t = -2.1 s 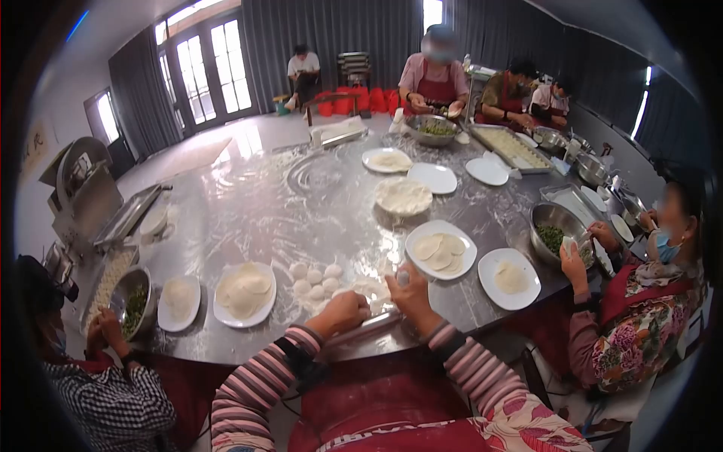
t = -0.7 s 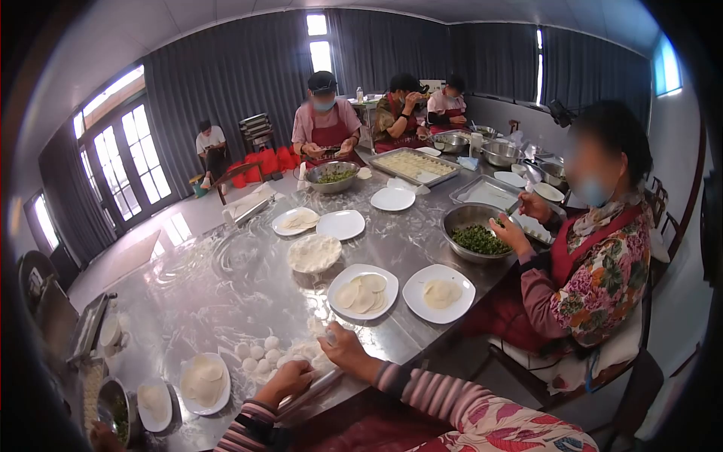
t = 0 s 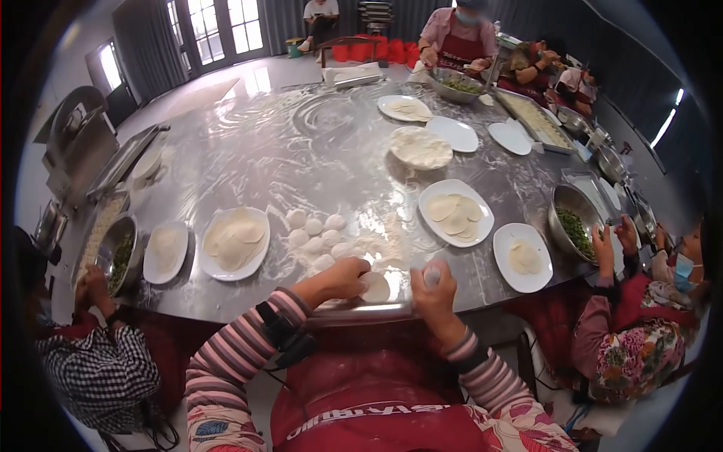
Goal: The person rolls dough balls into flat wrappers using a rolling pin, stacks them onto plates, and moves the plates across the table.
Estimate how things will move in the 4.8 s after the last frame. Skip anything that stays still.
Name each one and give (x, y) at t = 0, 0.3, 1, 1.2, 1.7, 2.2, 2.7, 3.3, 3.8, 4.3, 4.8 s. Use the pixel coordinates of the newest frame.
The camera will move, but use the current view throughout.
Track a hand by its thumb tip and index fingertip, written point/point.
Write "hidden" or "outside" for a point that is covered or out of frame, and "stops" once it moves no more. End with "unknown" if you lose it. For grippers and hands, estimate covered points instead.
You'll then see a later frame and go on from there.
metal rolling pin with handle: (361, 312) (366, 296) (361, 307) (361, 289) (360, 288) (375, 309) (367, 312) (362, 316) (359, 294) (362, 294) (360, 304)
round dough wrapper: (374, 287) (379, 276) (376, 284) (383, 271) (378, 266) (436, 238) (464, 216) stops
white dough piece: (334, 223) (334, 223) (334, 223) (334, 223) (334, 223) (334, 223) (337, 219) (372, 266) (372, 273) (372, 279) (372, 286)
left hand: (366, 286)/(364, 280) (373, 274)/(370, 271) (368, 278)/(367, 276) (373, 267)/(371, 267) (367, 269)/(365, 268) (441, 220)/(439, 220) (330, 215)/(330, 212) (371, 259)/(370, 249) (365, 276)/(363, 271) (372, 273)/(370, 267) (367, 276)/(365, 272)
right hand: (413, 268)/(426, 267) (406, 244)/(419, 242) (413, 260)/(425, 258) (399, 231)/(410, 230) (397, 225)/(408, 223) (414, 278)/(427, 276) (413, 280)/(427, 278) (416, 279)/(429, 279) (400, 234)/(411, 236) (402, 240)/(413, 237) (410, 256)/(422, 253)

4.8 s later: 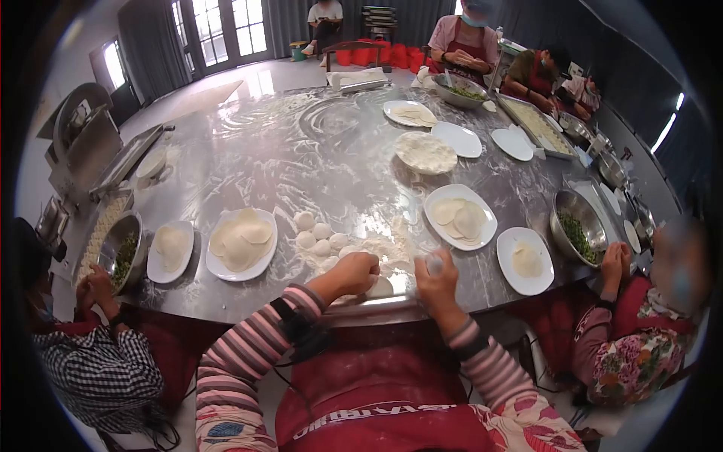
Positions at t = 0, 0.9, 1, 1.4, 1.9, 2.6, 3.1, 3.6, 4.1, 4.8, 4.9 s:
metal rolling pin with handle: (368, 305) (368, 311) (368, 313) (370, 315) (370, 313) (368, 292) (387, 308) (370, 313) stops
white dough piece: (380, 288) (380, 289) (380, 289) (382, 289) (382, 290) (378, 275) (420, 256) (456, 215) stops
white dough piece: (304, 220) (304, 220) (304, 220) (304, 220) (304, 220) (304, 220) (304, 220) (304, 218) (304, 215) (352, 232) (372, 264)
left hand: (374, 278)/(372, 275) (373, 281)/(370, 278) (373, 284)/(370, 282) (376, 281)/(373, 279) (374, 277)/(373, 275) (370, 275)/(369, 274) (434, 243)/(429, 243) (341, 195)/(341, 196) (307, 214)/(298, 207) (352, 241)/(352, 230) (375, 271)/(371, 268)
right hand: (417, 259)/(429, 256) (416, 268)/(424, 266) (422, 270)/(433, 268) (423, 277)/(436, 275) (424, 274)/(436, 272) (408, 232)/(419, 230) (425, 276)/(436, 273) (416, 285)/(428, 280) (424, 280)/(436, 281) stops

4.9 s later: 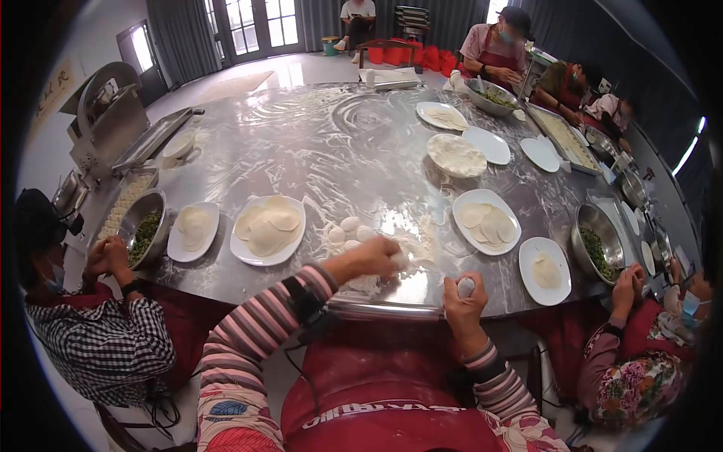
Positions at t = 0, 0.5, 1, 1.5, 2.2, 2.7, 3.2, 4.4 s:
metal rolling pin with handle: (389, 312) (392, 304) (395, 307) (395, 292) (393, 306) (393, 310) (393, 311) (405, 306)
white dough piece: (399, 260) (398, 285) (399, 292) (406, 279) (407, 287) (406, 285) (405, 288) (460, 225)
left hand: (402, 268)/(397, 264) (396, 276)/(396, 276) (393, 283)/(393, 282) (398, 281)/(396, 276) (402, 277)/(398, 274) (398, 275)/(398, 272) (400, 275)/(399, 273) (465, 211)/(462, 212)
right hand: (447, 281)/(457, 283) (444, 261)/(456, 262) (448, 270)/(457, 268) (441, 245)/(451, 245) (446, 266)/(457, 263) (449, 277)/(460, 276) (447, 279)/(459, 280) (446, 274)/(458, 274)

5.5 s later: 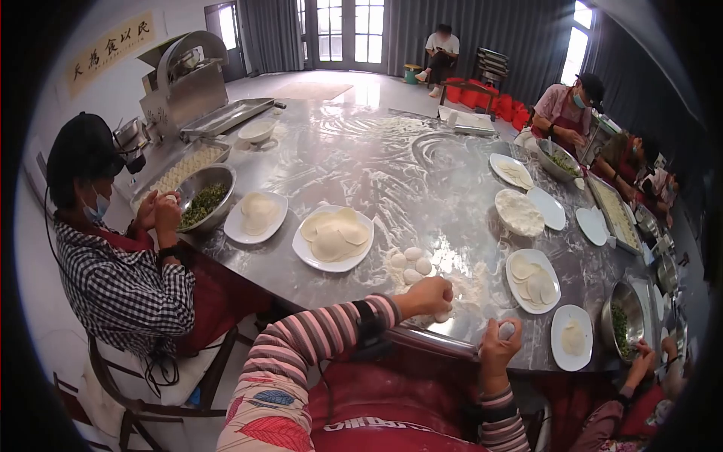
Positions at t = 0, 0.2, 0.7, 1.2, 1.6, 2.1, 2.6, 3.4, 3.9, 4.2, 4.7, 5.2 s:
metal rolling pin with handle: (435, 340) (437, 337) (441, 339) (440, 333) (434, 340) (439, 338) (437, 336) (439, 341) (439, 338) (441, 335) (445, 335) (450, 339)
white dough piece: (442, 314) (442, 320) (447, 323) (448, 322) (447, 322) (452, 324) (447, 325) (449, 326) (448, 324) (448, 323) (444, 323) (528, 267)
left hand: (449, 302)/(448, 294) (445, 313)/(445, 308) (442, 316)/(442, 314) (445, 317)/(443, 313) (441, 313)/(442, 310) (448, 313)/(448, 308) (443, 318)/(443, 315) (449, 317)/(449, 312) (449, 312)/(447, 310) (454, 313)/(452, 310) (449, 316)/(444, 314) (517, 258)/(511, 260)
right hand: (490, 324)/(499, 327) (495, 312)/(502, 316) (494, 310)/(502, 312) (495, 303)/(504, 305) (491, 319)/(501, 321) (494, 314)/(503, 316) (493, 310)/(504, 311) (493, 317)/(503, 319) (492, 312)/(503, 315) (495, 309)/(506, 311) (491, 310)/(502, 312) (491, 324)/(502, 324)

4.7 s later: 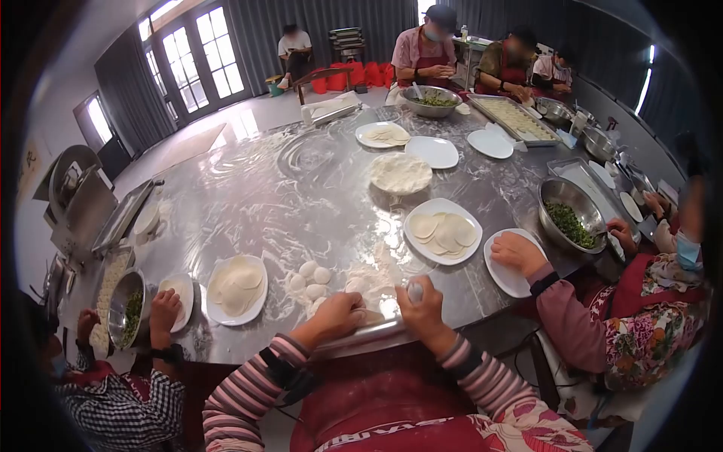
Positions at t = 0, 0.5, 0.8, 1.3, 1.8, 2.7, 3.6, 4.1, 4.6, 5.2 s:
white dough piece: (368, 318) (429, 221) stops
white dough piece: (322, 275) (322, 275) (322, 275) (333, 272) (365, 312) (366, 317) (373, 315) (374, 314) (375, 315) (368, 307)
left hand: (362, 313)/(359, 311) (405, 223)/(403, 227) (320, 248)/(319, 245) (338, 282)/(330, 271) (357, 302)/(357, 300) (356, 306)/(354, 303) (362, 307)/(360, 304) (362, 308)/(361, 305) (361, 307)/(363, 305) (357, 308)/(357, 306)
right hand: (397, 289)/(408, 286) (402, 303)/(414, 298) (400, 302)/(413, 298) (403, 302)/(414, 302) (398, 289)/(409, 285) (403, 294)/(413, 291) (399, 289)/(410, 285) (402, 295)/(413, 291) (404, 298)/(414, 295) (389, 266)/(399, 264)

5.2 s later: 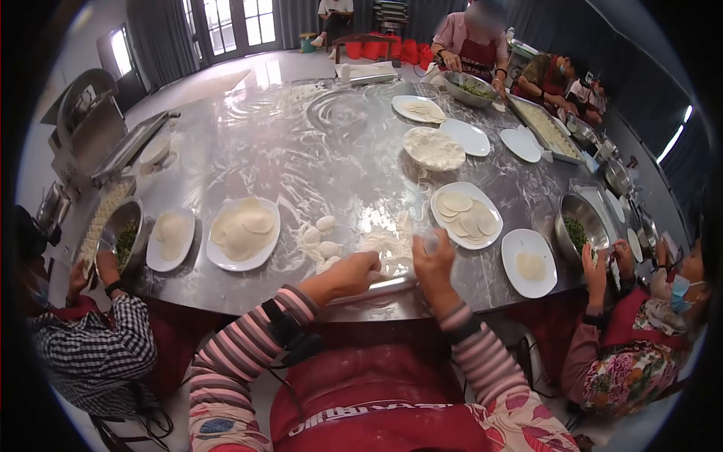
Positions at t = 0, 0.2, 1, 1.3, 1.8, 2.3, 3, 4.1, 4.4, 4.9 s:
metal rolling pin with handle: (373, 290) (376, 290) (380, 309) (375, 309) (372, 309) (371, 300) (377, 294) (372, 310) (375, 296) (375, 305)
white dough piece: (382, 275) (381, 275) (468, 211) stops
white dough piece: hidden hidden hidden (372, 249) (377, 285) (377, 281) hidden (385, 285) (390, 277) (386, 282)
left hand: (374, 273)/(374, 272) (375, 275)/(372, 271) (383, 217)/(381, 216) (373, 250)/(363, 244) (374, 276)/(371, 270) (372, 276)/(374, 272) (383, 276)/(380, 275) (377, 280)/(375, 278) (386, 274)/(382, 271) (381, 272)/(378, 269)
right hand: (418, 236)/(428, 236) (418, 240)/(430, 239) (426, 275)/(440, 272) (426, 275)/(440, 274) (426, 266)/(438, 267) (422, 249)/(434, 250) (421, 245)/(432, 243) (425, 265)/(437, 262) (420, 248)/(432, 246) (424, 262)/(433, 262)

